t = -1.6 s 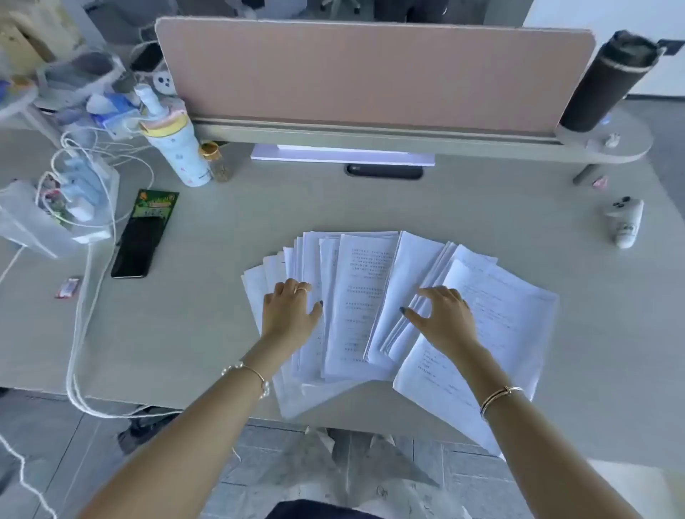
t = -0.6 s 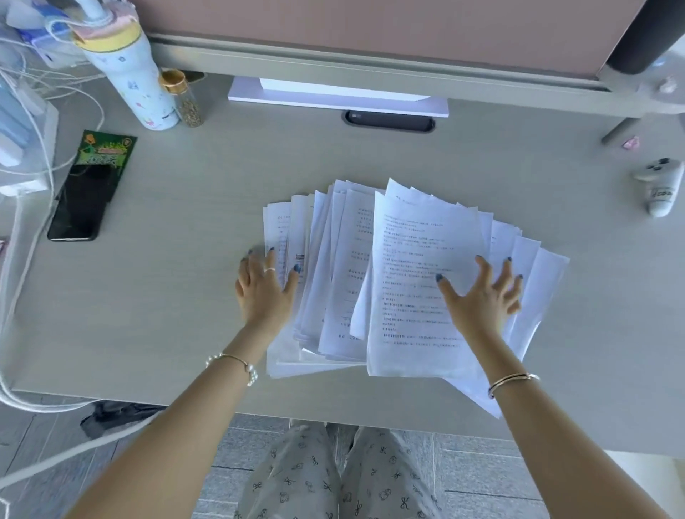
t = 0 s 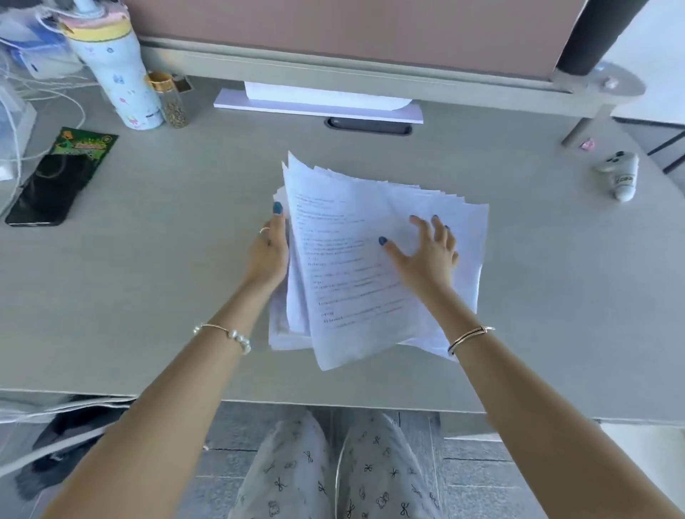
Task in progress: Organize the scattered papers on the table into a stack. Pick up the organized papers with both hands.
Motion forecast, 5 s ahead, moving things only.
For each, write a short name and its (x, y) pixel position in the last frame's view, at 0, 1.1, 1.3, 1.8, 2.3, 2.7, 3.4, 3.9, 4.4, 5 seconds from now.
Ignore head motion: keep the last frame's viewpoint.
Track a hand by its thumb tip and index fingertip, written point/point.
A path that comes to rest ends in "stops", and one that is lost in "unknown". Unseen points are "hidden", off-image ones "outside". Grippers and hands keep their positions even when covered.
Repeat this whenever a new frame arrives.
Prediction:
stack of white printed papers: (375, 262) (374, 159) (389, 97) (377, 168) (378, 173) (377, 158) (385, 178) (382, 191) (404, 190) (535, 223)
left hand: (277, 207)/(294, 231) (324, 210)/(311, 176) (326, 167)/(298, 113) (331, 207)/(314, 168) (337, 215)/(325, 193) (338, 221)/(326, 201) (344, 227)/(329, 201) (341, 247)/(331, 220) (364, 245)/(354, 230) (491, 268)/(486, 256)
right hand: (385, 238)/(415, 215) (418, 206)/(434, 192) (434, 159)/(465, 123) (413, 209)/(418, 182) (407, 214)/(418, 207) (404, 222)/(413, 220) (418, 233)/(424, 232) (419, 240)/(419, 244) (424, 250)/(432, 251) (594, 275)/(588, 251)

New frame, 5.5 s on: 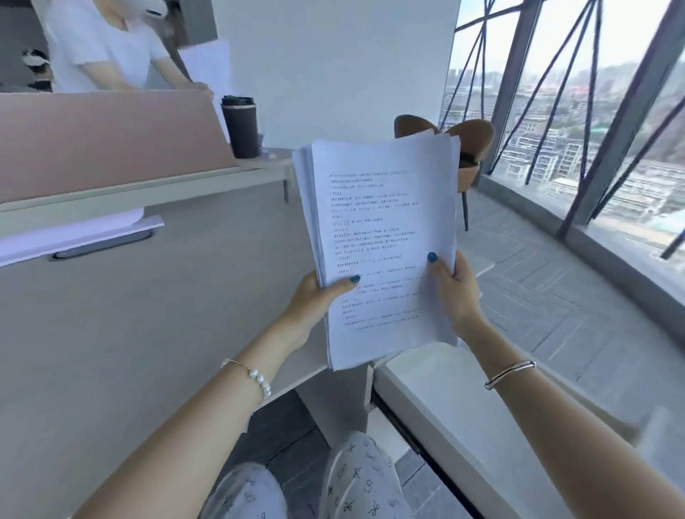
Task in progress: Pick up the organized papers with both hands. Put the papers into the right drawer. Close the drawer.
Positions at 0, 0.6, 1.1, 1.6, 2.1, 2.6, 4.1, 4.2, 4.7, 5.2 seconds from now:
stack of white printed papers: (383, 248) (500, 333) (520, 390) (498, 422) (427, 353) (427, 353) (427, 353) (427, 353) hidden hidden
light grey desk drawer: (498, 428) (498, 428) (498, 428) (498, 428) (498, 428) (482, 402) (445, 367) (441, 366) (422, 355) (424, 352)
left hand: (360, 276)/(359, 262) (429, 268)/(420, 256) (439, 295)/(430, 278) (439, 294)/(430, 280) (445, 290)/(433, 281) stops
right hand: (434, 255)/(431, 249) (546, 324)/(539, 330) (554, 370)/(547, 370) (510, 402)/(519, 383) (537, 410)/(543, 397) (498, 359)/(502, 363) (439, 388)/(482, 347) (433, 381)/(477, 343) (406, 352)/(448, 324) (412, 354)/(449, 324)

